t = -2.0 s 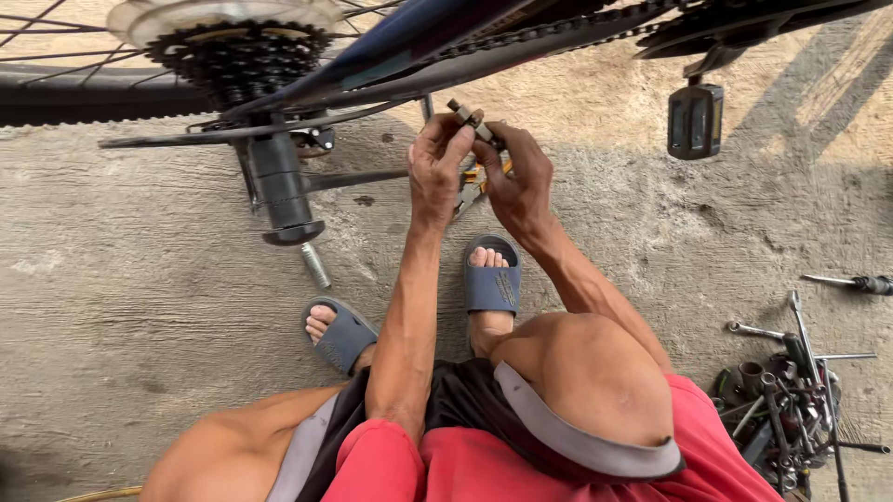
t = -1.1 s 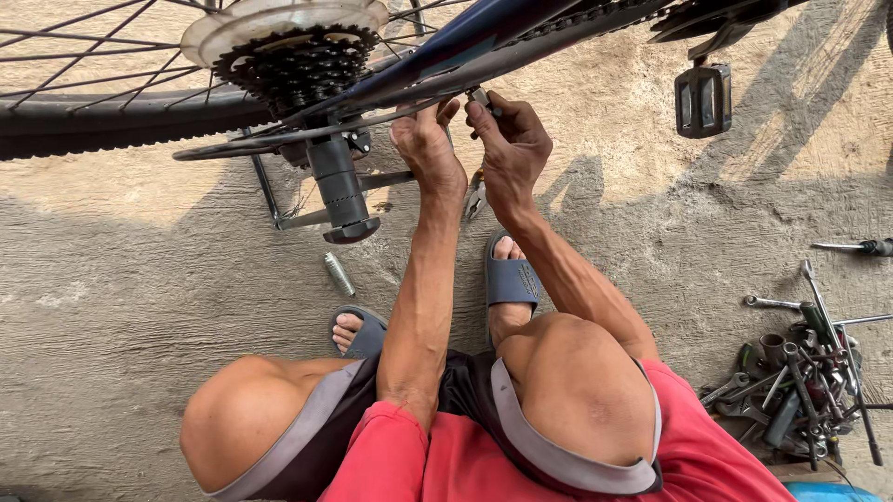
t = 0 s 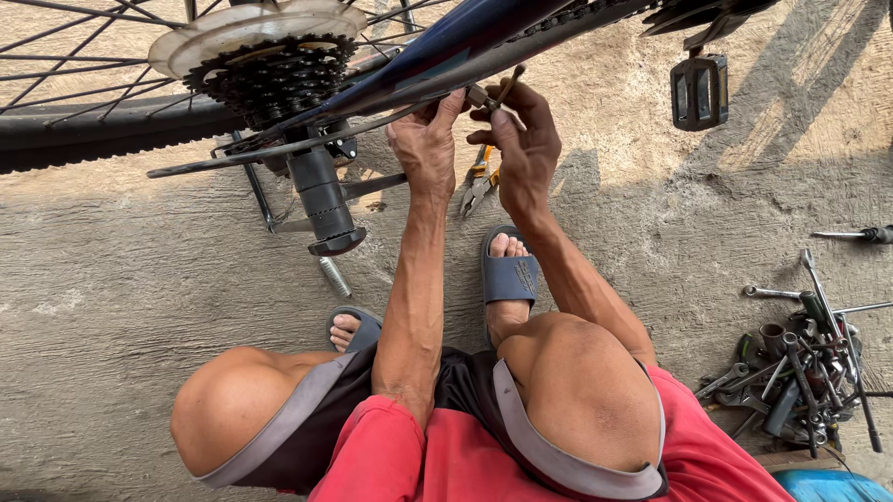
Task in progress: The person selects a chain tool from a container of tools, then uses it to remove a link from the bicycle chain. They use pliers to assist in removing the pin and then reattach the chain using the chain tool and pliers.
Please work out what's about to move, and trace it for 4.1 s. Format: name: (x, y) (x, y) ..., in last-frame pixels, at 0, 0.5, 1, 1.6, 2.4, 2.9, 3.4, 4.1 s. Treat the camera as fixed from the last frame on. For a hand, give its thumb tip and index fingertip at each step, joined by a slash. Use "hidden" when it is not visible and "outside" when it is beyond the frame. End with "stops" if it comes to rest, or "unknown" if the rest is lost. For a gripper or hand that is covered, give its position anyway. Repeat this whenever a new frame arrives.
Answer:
bicycle chain: (558, 22) (558, 22) (561, 22) (563, 20) (580, 18) stops
left hand: (459, 92)/(451, 85) (463, 96)/(449, 84) (439, 98)/(444, 87) (437, 95)/(443, 83) (424, 111)/(454, 94) (436, 111)/(459, 104) (424, 95)/(456, 87) (426, 92)/(453, 82)
right hand: (503, 117)/(501, 94) (470, 118)/(477, 99) (470, 106)/(474, 95) (467, 100)/(468, 90) (463, 134)/(474, 120) (468, 123)/(497, 95) (492, 69)/(485, 69) (488, 69)/(484, 71)

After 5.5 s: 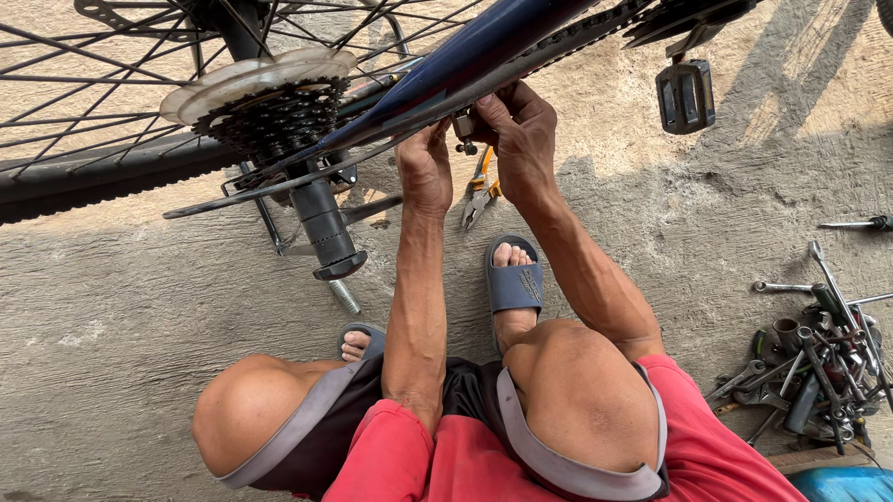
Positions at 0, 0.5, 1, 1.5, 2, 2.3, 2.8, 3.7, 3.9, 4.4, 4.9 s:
metal chain breaker tool with T-handle: (463, 127) (463, 127) (467, 122) (469, 117) (470, 119) (467, 117) (468, 108) (517, 111) stops
bicycle chain: (561, 45) (561, 40) (549, 42) (540, 43) (546, 43) (530, 42) (513, 40) (544, 66) stops
left hand: (406, 137)/(451, 111) (445, 122)/(444, 115) (453, 110)/(447, 97) (449, 104)/(448, 100) (447, 102)/(442, 99) (444, 99)/(439, 95) (450, 95)/(446, 88) (509, 85)/(505, 70) (509, 83)/(499, 70) (510, 87)/(503, 82) (509, 84)/(507, 72)
right hand: (479, 94)/(474, 93) (511, 107)/(482, 114) (461, 157)/(491, 131) (471, 141)/(486, 109) (495, 113)/(484, 146) (459, 149)/(478, 145) (491, 122)/(466, 150) (527, 114)/(529, 130) (550, 117)/(532, 133) (526, 129)/(542, 129) (506, 134)/(552, 117)

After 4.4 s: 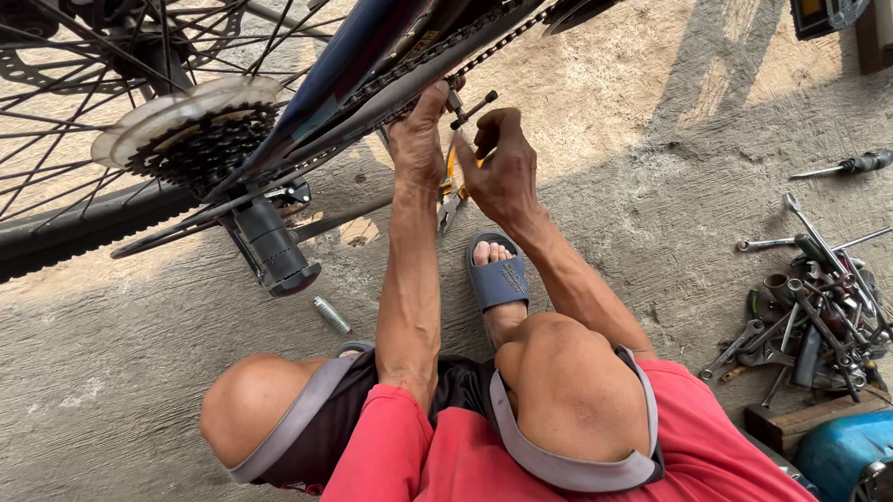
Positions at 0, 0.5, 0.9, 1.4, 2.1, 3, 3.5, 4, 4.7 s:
bicycle chain: (472, 64) (472, 62) (471, 68) (474, 69) (465, 75) (471, 83) stops
left hand: (448, 91)/(443, 87) (445, 88)/(443, 77) (446, 88)/(451, 99) (449, 95)/(444, 113) (426, 87)/(447, 98) (430, 94)/(453, 90) stops
right hand: (464, 127)/(482, 125) (447, 134)/(486, 112) (451, 125)/(480, 116) (489, 108)/(461, 143) (446, 133)/(475, 140) (475, 123)/(451, 155) (488, 105)/(463, 148) (480, 113)/(460, 144) (463, 141)/(492, 119)

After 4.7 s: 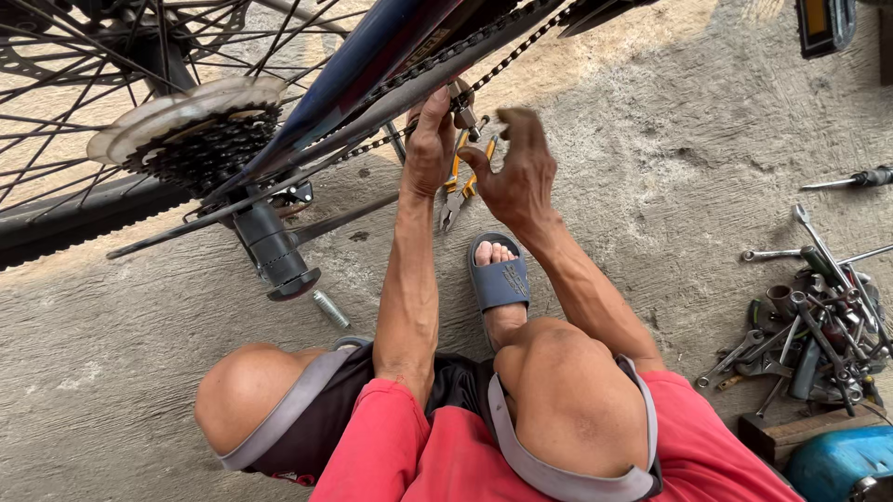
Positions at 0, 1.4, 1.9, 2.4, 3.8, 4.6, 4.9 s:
left hand: (439, 88)/(463, 93) (436, 94)/(454, 75) (439, 91)/(462, 81) (437, 99)/(460, 101) (440, 94)/(455, 79) stops
right hand: (470, 145)/(500, 121) (490, 134)/(475, 159) (498, 117)/(480, 147) (494, 116)/(463, 154) (493, 106)/(474, 136) (463, 130)/(474, 124) (474, 126)/(465, 130)

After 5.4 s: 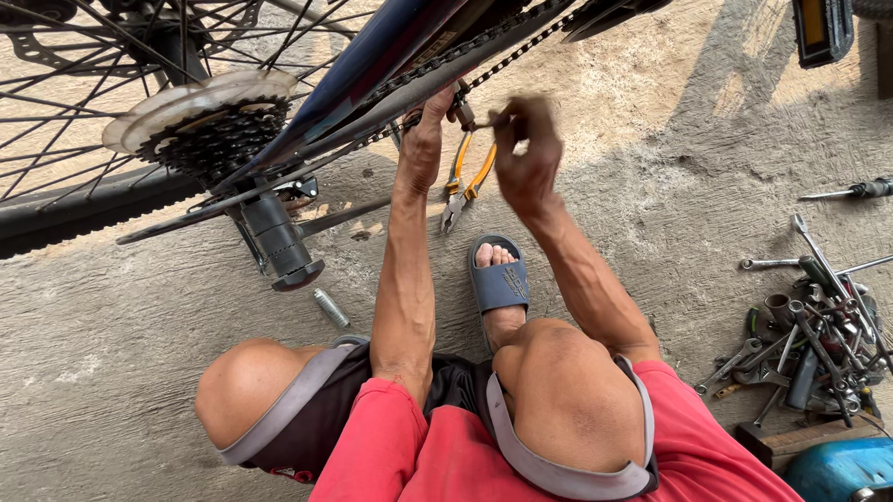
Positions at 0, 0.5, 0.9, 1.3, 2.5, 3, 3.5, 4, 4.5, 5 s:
left hand: (434, 108)/(446, 77) (430, 102)/(439, 68) (416, 102)/(439, 65) (423, 97)/(441, 68) (414, 112)/(438, 76) (420, 104)/(446, 72) (425, 81)/(447, 97) (429, 73)/(440, 86) (432, 72)/(451, 80) (429, 98)/(439, 96)
right hand: (493, 118)/(505, 106) (480, 130)/(489, 97) (484, 148)/(480, 113) (461, 161)/(480, 110) (470, 163)/(487, 111) (479, 103)/(468, 103) (464, 105)/(464, 108) stops

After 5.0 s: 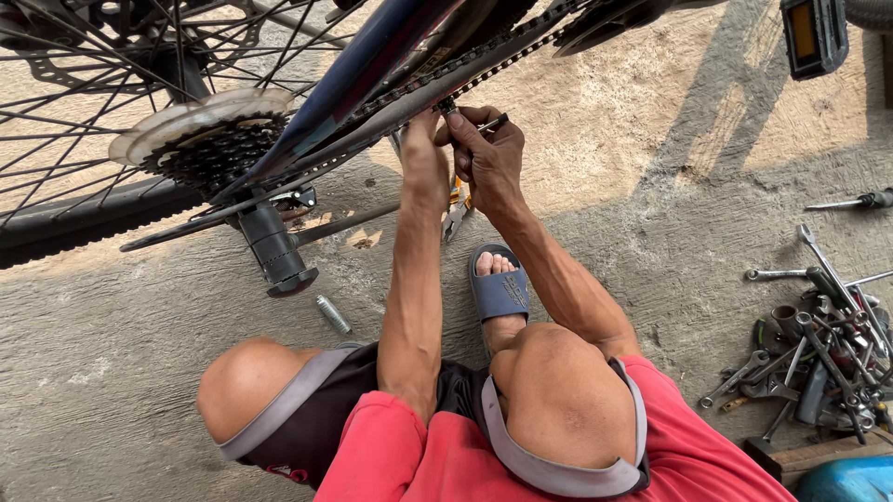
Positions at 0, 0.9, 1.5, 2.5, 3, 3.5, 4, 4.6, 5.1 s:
metal chain breaker tool with T-handle: (453, 117) (454, 112) (459, 123) (548, 78) (542, 79) (543, 86) (508, 95) (472, 138) (472, 138)
bicycle chain: (472, 84) (466, 80) (468, 92) (419, 76) (412, 83) (452, 66) (445, 66) (426, 70) (434, 65)
black bicycle pedal with crank: (813, 36) (813, 36) (813, 36) (648, 120) (693, 107) stops
left hand: (426, 111)/(436, 109) (417, 108)/(411, 91) (444, 57)/(428, 78) (411, 128)/(415, 126) (406, 142)/(411, 144) (536, 67)/(541, 59) (505, 80)/(500, 73) (444, 178)/(450, 168) (480, 227)/(478, 224)
right hand: (457, 115)/(458, 119) (455, 116)/(456, 115) (449, 135)/(459, 109) (570, 88)/(557, 80) (560, 86)/(551, 81) (572, 73)/(563, 80) (567, 59)/(567, 55) (349, 177)/(343, 166) (334, 194)/(345, 187)

